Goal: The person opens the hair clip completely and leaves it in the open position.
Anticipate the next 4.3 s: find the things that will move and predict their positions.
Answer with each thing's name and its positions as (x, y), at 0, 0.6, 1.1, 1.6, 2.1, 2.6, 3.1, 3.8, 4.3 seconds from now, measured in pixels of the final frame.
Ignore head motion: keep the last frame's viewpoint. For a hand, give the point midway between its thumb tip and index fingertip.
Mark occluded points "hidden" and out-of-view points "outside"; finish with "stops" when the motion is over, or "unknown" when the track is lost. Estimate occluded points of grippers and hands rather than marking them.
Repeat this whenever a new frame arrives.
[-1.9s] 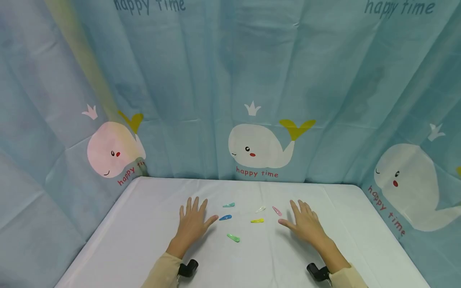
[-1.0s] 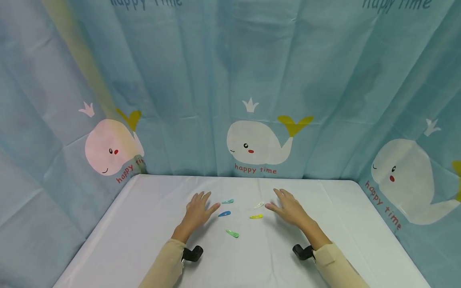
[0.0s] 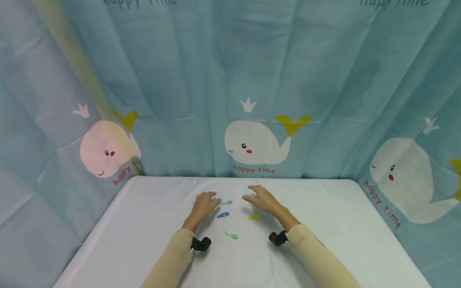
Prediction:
teal hair clip: (227, 202) (227, 202) (227, 202) (226, 202) (226, 202) (225, 201) (226, 202) (233, 205) (238, 209)
left hand: (213, 199) (217, 203) (217, 205) (217, 205) (216, 206) (216, 204) (218, 204) (225, 206) (230, 210)
right hand: (241, 194) (228, 198) (226, 201) (227, 202) (225, 204) (224, 202) (226, 203) (232, 206) (237, 212)

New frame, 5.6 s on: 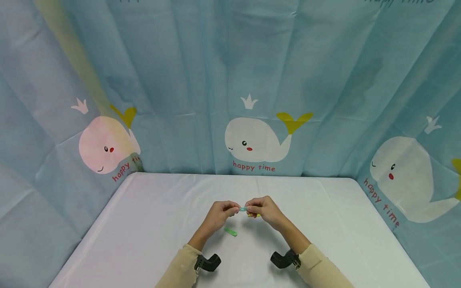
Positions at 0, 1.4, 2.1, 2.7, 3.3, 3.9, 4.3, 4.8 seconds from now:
teal hair clip: (243, 210) (241, 206) (239, 205) (235, 199) (231, 199) (229, 199) stops
left hand: (235, 210) (234, 206) (231, 205) (226, 200) (221, 200) (220, 200) (217, 200) (214, 203)
right hand: (241, 210) (240, 207) (240, 205) (236, 199) (231, 199) (229, 199) (229, 199) (227, 203)

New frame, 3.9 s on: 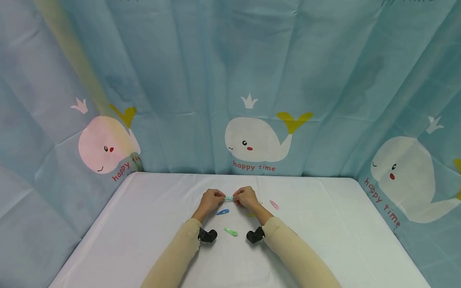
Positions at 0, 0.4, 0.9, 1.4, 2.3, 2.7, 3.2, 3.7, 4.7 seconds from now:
blue hair clip: (223, 212) (223, 212) (223, 212) (223, 212) (223, 212) (223, 214) (223, 213) (225, 206) (232, 205)
left hand: (220, 200) (217, 200) (214, 203) (214, 209) (215, 216) (215, 217) (215, 217) (218, 210) (225, 207)
right hand: (229, 199) (229, 199) (227, 203) (223, 208) (221, 214) (220, 216) (221, 216) (223, 209) (232, 205)

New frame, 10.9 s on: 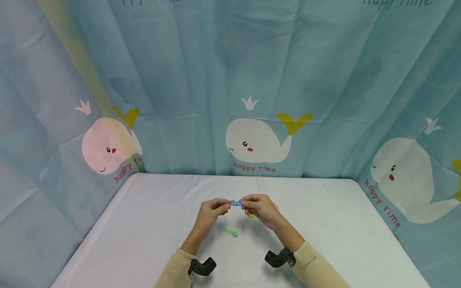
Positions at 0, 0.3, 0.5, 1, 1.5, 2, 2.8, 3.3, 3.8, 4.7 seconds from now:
blue hair clip: (236, 204) (235, 205) (235, 205) (235, 206) (234, 205) (231, 205) (226, 207) (226, 210) (226, 213) (227, 215)
left hand: (226, 206) (226, 206) (226, 206) (225, 207) (224, 207) (222, 205) (216, 209) (216, 212) (216, 216) (215, 218)
right hand: (235, 204) (235, 205) (235, 205) (235, 206) (234, 205) (231, 204) (225, 207) (225, 210) (225, 214) (229, 217)

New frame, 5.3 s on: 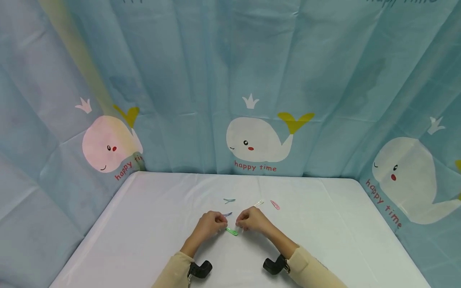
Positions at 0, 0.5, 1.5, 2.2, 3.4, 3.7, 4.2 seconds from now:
green hair clip: (233, 232) (233, 232) (232, 231) (234, 226) (242, 215) stops
left hand: (222, 227) (224, 231) (222, 235) (226, 230) (234, 217) stops
right hand: (232, 227) (233, 235) (232, 235) (233, 228) (241, 215) stops

